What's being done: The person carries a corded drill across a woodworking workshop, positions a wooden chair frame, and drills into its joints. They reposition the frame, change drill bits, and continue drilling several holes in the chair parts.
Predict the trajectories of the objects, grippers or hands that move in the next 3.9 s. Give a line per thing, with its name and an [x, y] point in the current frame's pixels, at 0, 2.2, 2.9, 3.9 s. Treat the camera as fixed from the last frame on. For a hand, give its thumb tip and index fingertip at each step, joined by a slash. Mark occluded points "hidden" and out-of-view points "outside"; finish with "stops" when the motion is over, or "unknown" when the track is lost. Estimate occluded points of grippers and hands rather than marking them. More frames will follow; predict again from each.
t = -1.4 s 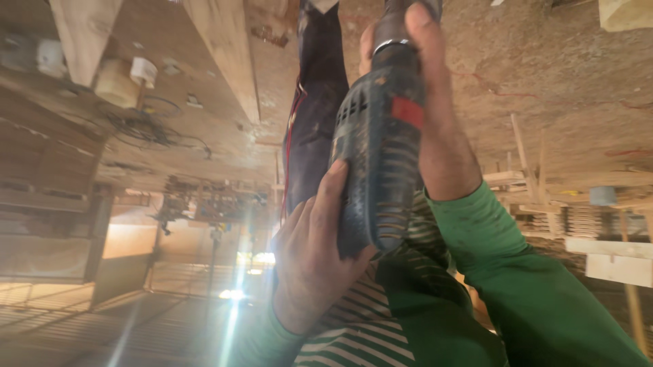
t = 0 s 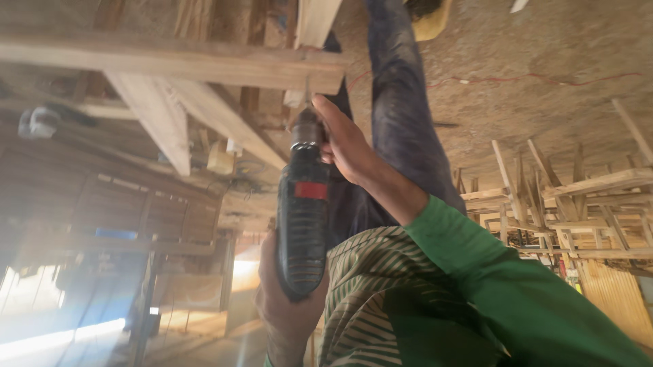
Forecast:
dark corded drill with red label: [304, 204] [346, 45] [373, 33] [373, 33]
wooden-handled hammer: hidden hidden [544, 67] [267, 210]
left hand: [323, 263]/[267, 234] [407, 55]/[378, 51] [411, 136]/[400, 118] [272, 230]/[254, 223]
right hand: [319, 97]/[297, 130] [567, 58]/[562, 61] [522, 91]/[512, 94] [357, 67]/[357, 3]

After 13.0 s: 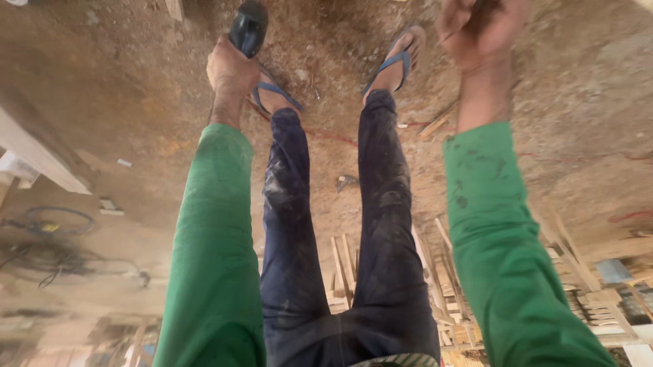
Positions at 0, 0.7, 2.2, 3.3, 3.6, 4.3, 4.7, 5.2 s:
dark corded drill with red label: [248, 29] [243, 221] [104, 215] hidden hidden hidden hidden hidden
left hand: [254, 57]/[234, 39] [245, 265]/[221, 233] outside/[32, 305] unknown

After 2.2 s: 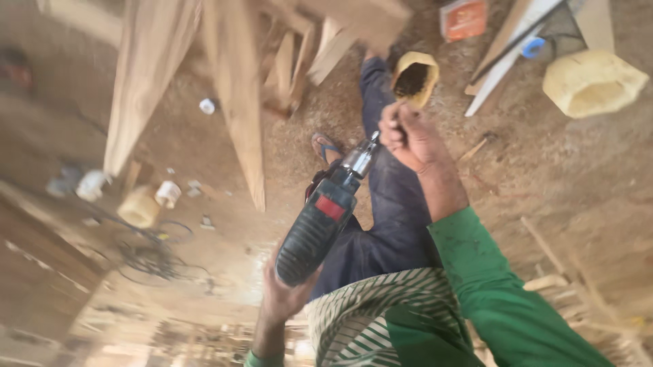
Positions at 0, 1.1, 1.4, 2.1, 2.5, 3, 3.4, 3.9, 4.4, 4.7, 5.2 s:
dark corded drill with red label: [321, 216] [323, 197] [339, 179] [338, 159] [342, 152] [344, 134] [341, 136] [346, 119] [341, 123] [328, 117] [342, 93]
small metal screw: hidden hidden [364, 54] [362, 37] [361, 41] [362, 30] stops
left hand: [319, 264]/[306, 236] [293, 236]/[276, 197] [321, 230]/[297, 195] [330, 231]/[285, 169] [342, 226]/[294, 161] [346, 221]/[294, 137] [347, 223]/[296, 134] [357, 205]/[300, 120] [352, 205]/[289, 123] [342, 207]/[281, 143] [314, 207]/[304, 184]
right hand: [406, 110]/[395, 119] [373, 85]/[359, 88] [369, 63]/[347, 60] [369, 42]/[342, 45] [369, 43]/[342, 44] [371, 45]/[341, 57] [372, 61]/[350, 73] [429, 81]/[416, 81] [453, 53]/[432, 80] [385, 73]/[386, 80] [291, 143]/[317, 119]

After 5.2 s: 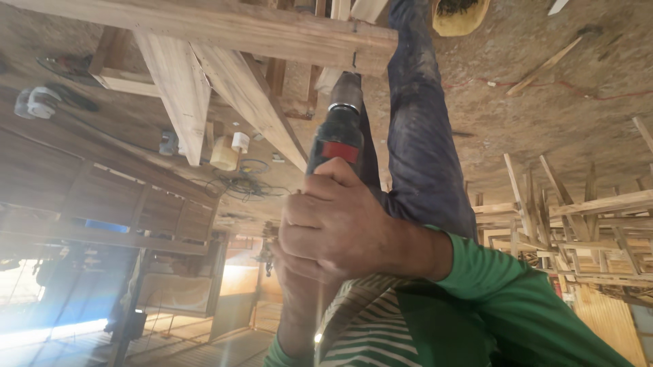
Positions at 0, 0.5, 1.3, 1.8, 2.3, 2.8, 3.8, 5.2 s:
dark corded drill with red label: [336, 148] [345, 142] [346, 136] [349, 129] [348, 128] [348, 130] [349, 128] [313, 146]
left hand: [329, 234]/[321, 211] [331, 206]/[309, 186] [333, 221]/[325, 210] [338, 216]/[327, 199] [330, 215]/[323, 201] [325, 192]/[315, 182] [338, 213]/[322, 192] [330, 195]/[317, 179]
right hand: [285, 252]/[297, 241] [299, 232]/[330, 239] [298, 230]/[318, 233] [304, 225]/[324, 228] [305, 226]/[315, 222] [305, 228]/[316, 223] [305, 217]/[319, 219] [396, 84]/[384, 103]

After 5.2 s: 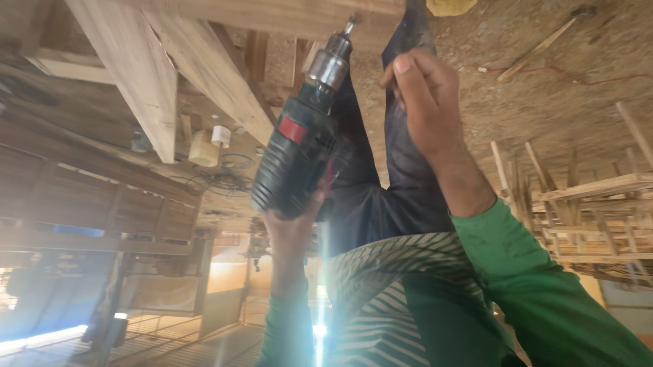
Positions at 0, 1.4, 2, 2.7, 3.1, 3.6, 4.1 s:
dark corded drill with red label: [301, 138] [329, 154] [329, 154] [336, 155] [333, 157] [331, 157] [338, 157]
left hand: [323, 193]/[308, 175] [334, 212]/[288, 185] [331, 210]/[287, 184] [359, 225]/[293, 180] [350, 230]/[288, 177] [347, 232]/[285, 168] [354, 229]/[294, 172]
right hand: [399, 62]/[384, 86] [364, 63]/[349, 79] [380, 60]/[364, 74] [337, 76]/[313, 59] [337, 125]/[303, 131] [336, 115]/[298, 128] [342, 118]/[302, 130]

